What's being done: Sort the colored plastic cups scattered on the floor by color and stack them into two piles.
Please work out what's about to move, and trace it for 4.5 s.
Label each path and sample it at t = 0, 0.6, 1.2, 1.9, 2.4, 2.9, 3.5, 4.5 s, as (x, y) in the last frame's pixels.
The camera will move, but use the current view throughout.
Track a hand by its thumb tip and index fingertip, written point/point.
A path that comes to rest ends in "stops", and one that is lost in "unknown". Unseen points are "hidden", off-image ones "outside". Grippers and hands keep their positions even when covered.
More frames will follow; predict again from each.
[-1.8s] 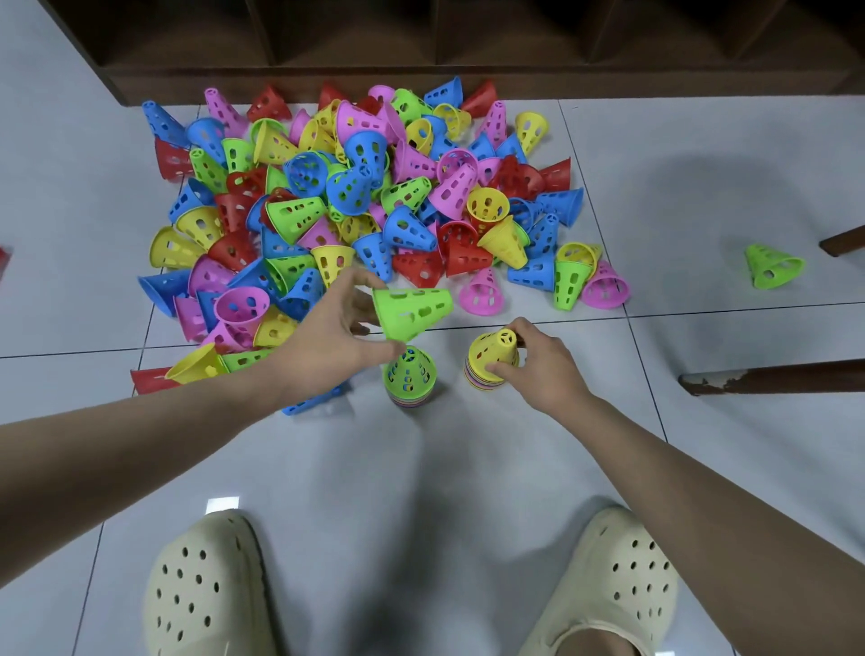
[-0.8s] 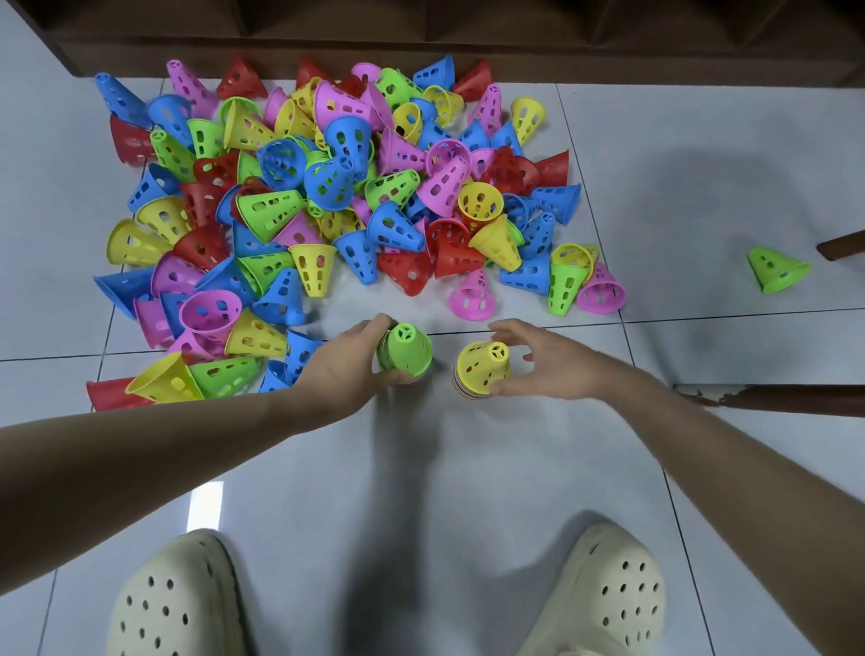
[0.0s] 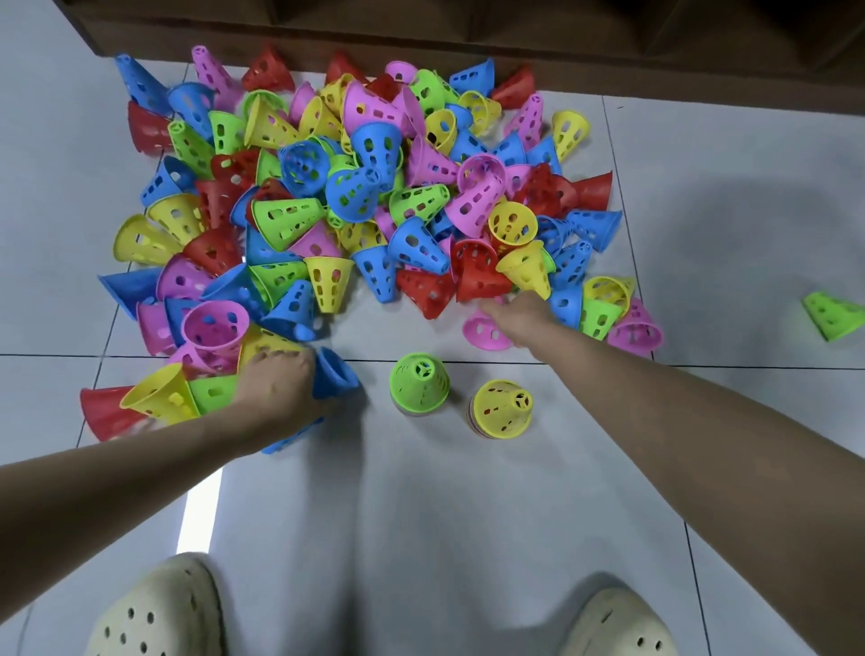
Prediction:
blue plastic cup: (333, 375) (377, 319) (422, 387) (422, 386) (422, 386) hidden hidden hidden
pink plastic cup: (488, 330) (536, 324) (517, 413) (506, 414) stops
blue plastic cup: (288, 438) (288, 438) (288, 438) (322, 438) (358, 359) (430, 377) (423, 381) (423, 381)
green plastic cup: (600, 318) (600, 318) (600, 318) (600, 318) (600, 318) (600, 318) (594, 310) (533, 389)
blue plastic cup: (418, 246) (418, 246) (418, 246) (418, 246) (418, 246) (418, 246) (418, 246) (422, 264)
left hand: (331, 399)/(303, 369) (395, 329)/(385, 294) (431, 394)/(426, 350) (325, 466)/(312, 415) (379, 383)/(371, 323) (434, 392)/(439, 347) (363, 316)/(386, 279) (424, 282)/(414, 239)
right hand: (477, 298)/(499, 317) (527, 317)/(545, 299) (510, 418)/(531, 394) (504, 425)/(524, 405) (540, 417)/(556, 369) (572, 344)/(594, 337) (579, 329)/(581, 336) (548, 394)/(558, 371)

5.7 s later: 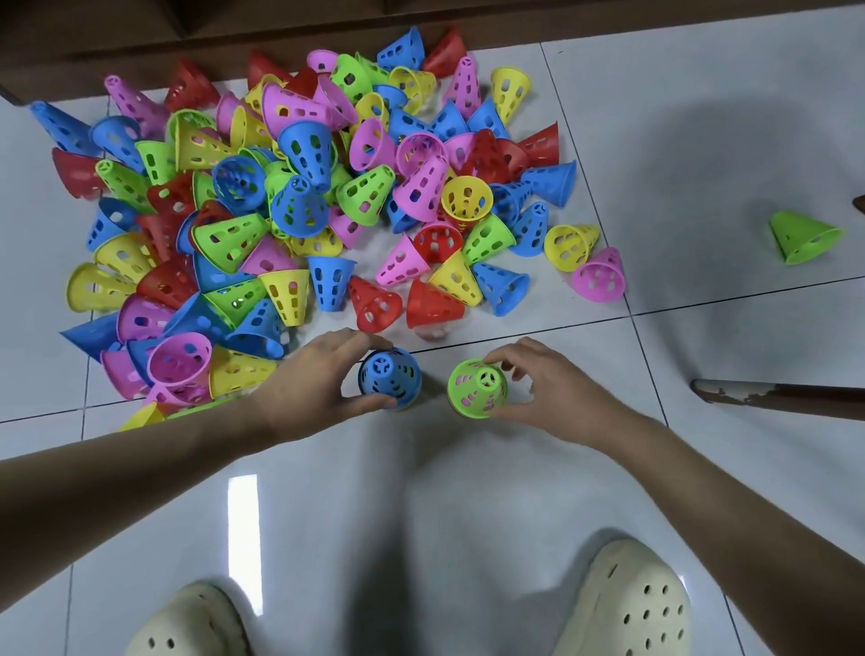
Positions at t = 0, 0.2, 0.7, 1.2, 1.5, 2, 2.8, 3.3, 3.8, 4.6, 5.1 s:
blue plastic cup: (330, 281) (330, 281) (330, 281) (339, 265) (352, 267) (333, 307) (390, 381) stops
yellow plastic cup: (456, 279) (456, 279) (442, 267) (426, 284) (447, 299) (499, 316) (477, 397) (475, 392) stops
blue plastic cup: (299, 208) (299, 208) (299, 208) (299, 208) (299, 208) (299, 208) (299, 208) (299, 208) (299, 208) (299, 208) (359, 245)
red plastic cup: (432, 306) (432, 306) (432, 306) (432, 306) (432, 306) (432, 306) (432, 306) (432, 306) (432, 306) (439, 298) (442, 283)
left hand: (394, 397)/(389, 346) (393, 397)/(393, 345) (345, 376)/(363, 330) (335, 294)/(322, 251) (350, 292)/(331, 244) (332, 314)/(317, 289) (391, 387)/(386, 351) (400, 386)/(395, 349) (338, 355)/(335, 315) (334, 310)/(327, 254) (356, 279)/(353, 222)
right hand: (490, 416)/(483, 364) (516, 360)/(505, 324) (447, 288)/(454, 241) (425, 309)/(438, 269) (448, 318)/(463, 274) (495, 329)/(503, 302) (482, 409)/(482, 364) (478, 405)/(477, 363) (510, 396)/(505, 342) (441, 327)/(462, 309) (450, 314)/(459, 298)

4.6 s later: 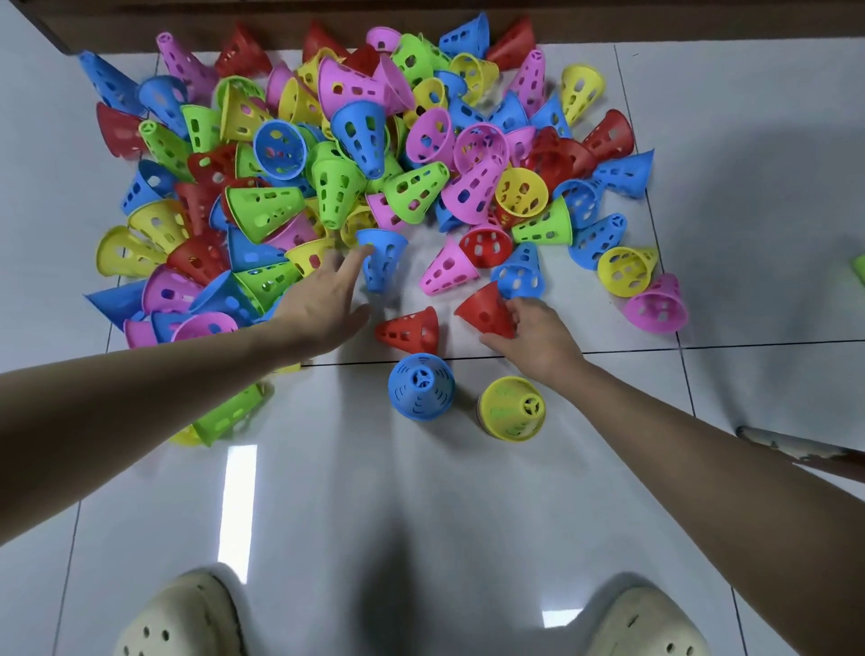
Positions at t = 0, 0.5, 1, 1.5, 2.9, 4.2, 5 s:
blue plastic cup: (381, 257) (405, 245) (400, 277) (394, 304) (430, 392) (430, 392) hidden
red plastic cup: (487, 311) (496, 297) (564, 328) (542, 403) (513, 409) hidden hidden
red plastic cup: (412, 331) (412, 331) (412, 331) (412, 331) (396, 336) (523, 406) (509, 411)
blue plastic cup: (286, 316) (286, 316) (286, 316) (286, 316) (298, 309) (400, 352) (419, 392)
left hand: (367, 306)/(367, 247) (393, 275)/(398, 216) (400, 298)/(392, 248) (404, 320)/(388, 288) (327, 333)/(276, 299) (420, 381)/(398, 325) (424, 411)/(420, 356)
right hand: (477, 337)/(501, 320) (492, 327)/(502, 310) (563, 347)/(574, 322) (546, 414)/(551, 377) (407, 325)/(412, 293) (522, 426)/(538, 370) (507, 438)/(518, 392)

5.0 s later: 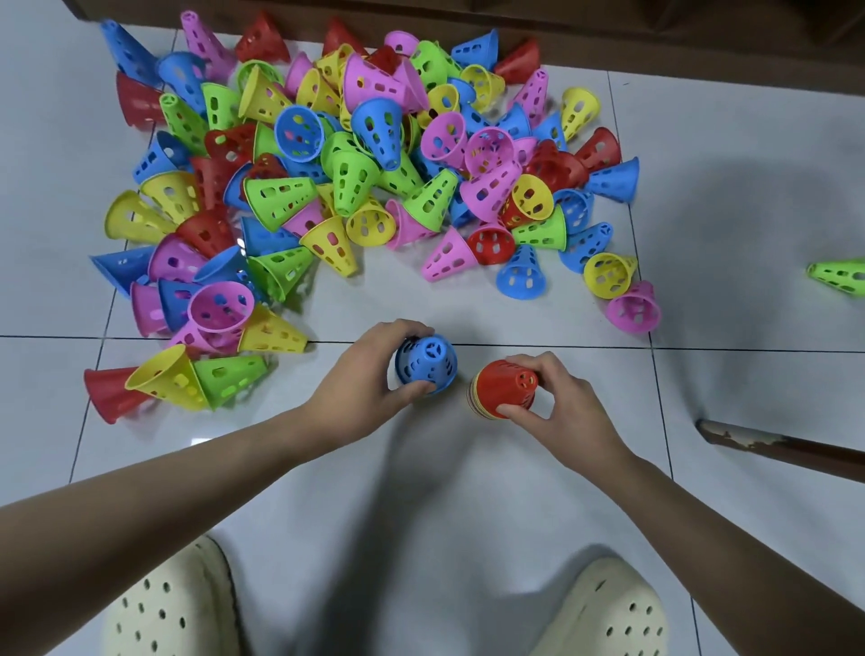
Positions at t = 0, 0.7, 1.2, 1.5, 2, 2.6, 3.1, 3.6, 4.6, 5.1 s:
pink plastic cup: (222, 310) (227, 313) (239, 314) (199, 310) (187, 275) (315, 322) (426, 359) (422, 366) stops
yellow plastic cup: (270, 333) (270, 333) (270, 333) (270, 330) (259, 298) (497, 323) (533, 376) (502, 393) stops
yellow plastic cup: (169, 377) (169, 377) (169, 377) (169, 377) (169, 377) (169, 377) (169, 377) (169, 377) (156, 383) (201, 409)
green plastic cup: (230, 377) (230, 377) (230, 377) (230, 377) (230, 377) (230, 377) (230, 377) (230, 377) (223, 391) (267, 387)
left hand: (429, 383)/(428, 332) (241, 349)/(220, 290) (246, 348)/(251, 279) (220, 350)/(203, 279) (178, 273)/(170, 256) (328, 334)/(321, 301) (438, 386)/(432, 338) (416, 389)/(419, 329) (149, 394)/(145, 348) (172, 418)/(182, 386)
right hand: (502, 412)/(514, 371) (431, 350)/(434, 305) (273, 367)/(283, 320) (274, 351)/(291, 312) (270, 323)/(281, 307) (515, 329)/(523, 294) (546, 379)/(558, 367) (507, 393)/(529, 374) (228, 413)/(217, 355) (254, 405)/(277, 380)

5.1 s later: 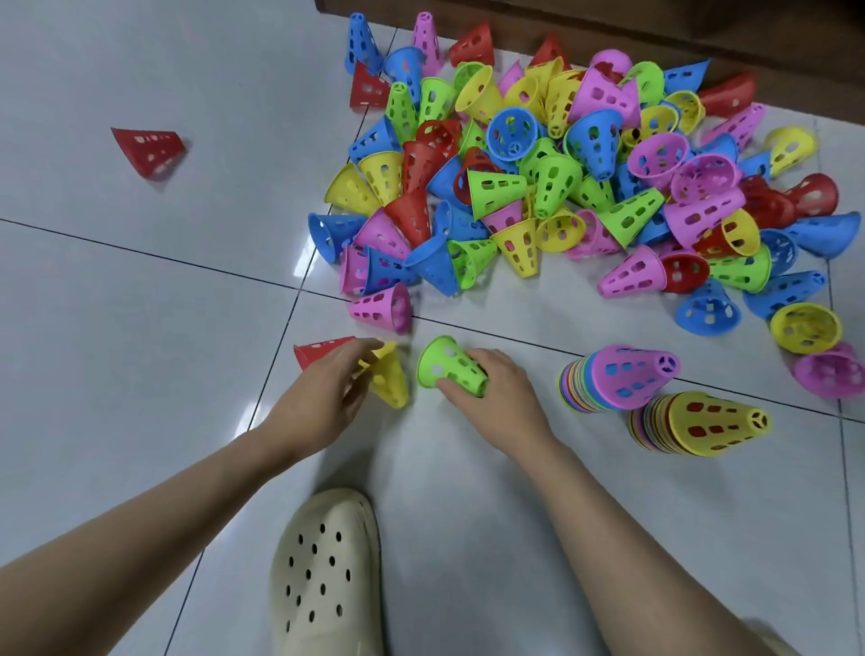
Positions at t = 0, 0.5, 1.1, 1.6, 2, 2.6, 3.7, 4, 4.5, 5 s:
yellow plastic cup: (385, 373) (399, 374) (439, 358) (651, 340) (715, 380) (660, 385) (643, 369) stops
green plastic cup: (450, 367) (487, 388) (647, 307) outside (777, 409) (713, 425) stops
pink plastic cup: (383, 308) (383, 308) (383, 308) (383, 308) (383, 308) (383, 308) (336, 326) (354, 330) (423, 341) (541, 296)
blue plastic cup: (434, 264) (434, 264) (434, 264) (434, 264) (434, 264) (434, 264) (434, 264) (418, 276) (472, 252) (743, 250)
left hand: (366, 376)/(381, 348) (354, 391)/(402, 358) (439, 378)/(433, 335) (639, 362)/(625, 316) (702, 403)/(686, 350) (650, 400)/(645, 355) (345, 368)/(333, 308) (358, 355)/(348, 317) (421, 362)/(407, 337) (548, 308)/(535, 276)
right hand: (442, 381)/(458, 362) (478, 387)/(491, 376) (650, 299)/(648, 311) outside (767, 404)/(793, 387) (718, 414)/(761, 389) (427, 325)/(454, 280) (414, 292)/(438, 257) (478, 272)/(490, 253) (754, 279)/(768, 238)

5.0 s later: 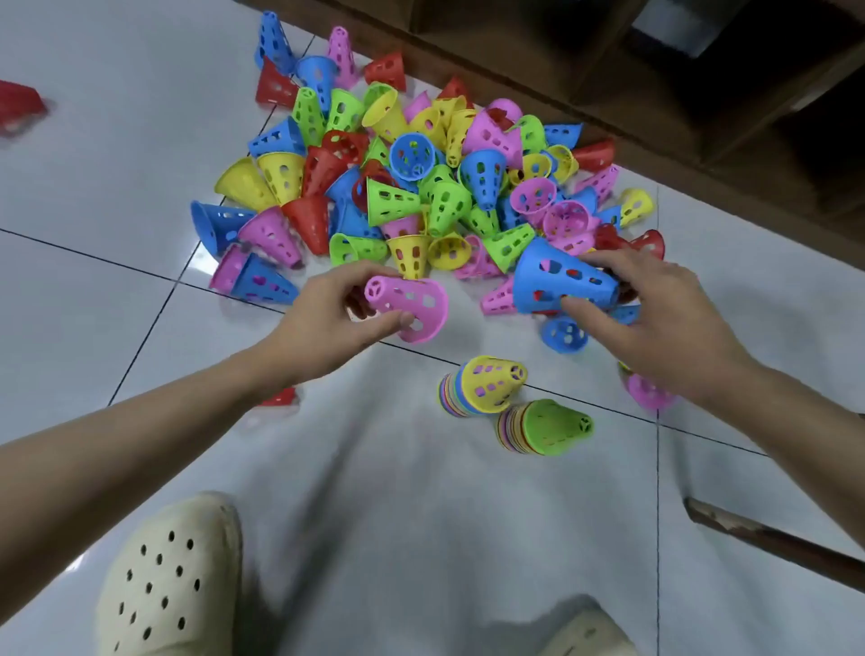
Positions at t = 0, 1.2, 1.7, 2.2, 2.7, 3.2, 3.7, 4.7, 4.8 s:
pink plastic cup: (408, 306) (499, 380) (499, 380) (499, 380) (499, 380) hidden hidden hidden hidden
blue plastic cup: (561, 280) (553, 429) (552, 423) (552, 423) (552, 423) (552, 423) (552, 423) hidden hidden
red plastic cup: (280, 398) (280, 398) (276, 380) (347, 325) (491, 353) (498, 379) (488, 383) (469, 390) (469, 390)
pink plastic cup: (500, 299) (500, 299) (500, 299) (500, 299) (494, 304) (518, 328) (579, 403) (537, 431) (537, 431)
left hand: (411, 317)/(403, 287) (422, 406)/(418, 363) (271, 410)/(296, 352) (366, 347)/(358, 310) (506, 373)/(493, 331) (509, 393)/(510, 352) (505, 397)/(506, 358) (399, 282)/(435, 290) (397, 266)/(430, 279)
right hand: (566, 303)/(579, 272) (554, 442)/(567, 415) (483, 315)/(491, 289) (515, 323)/(511, 284) (529, 317)/(506, 292) (522, 342)/(523, 317) (588, 412)/(598, 378) (587, 363)/(600, 320) (568, 352)/(584, 313)

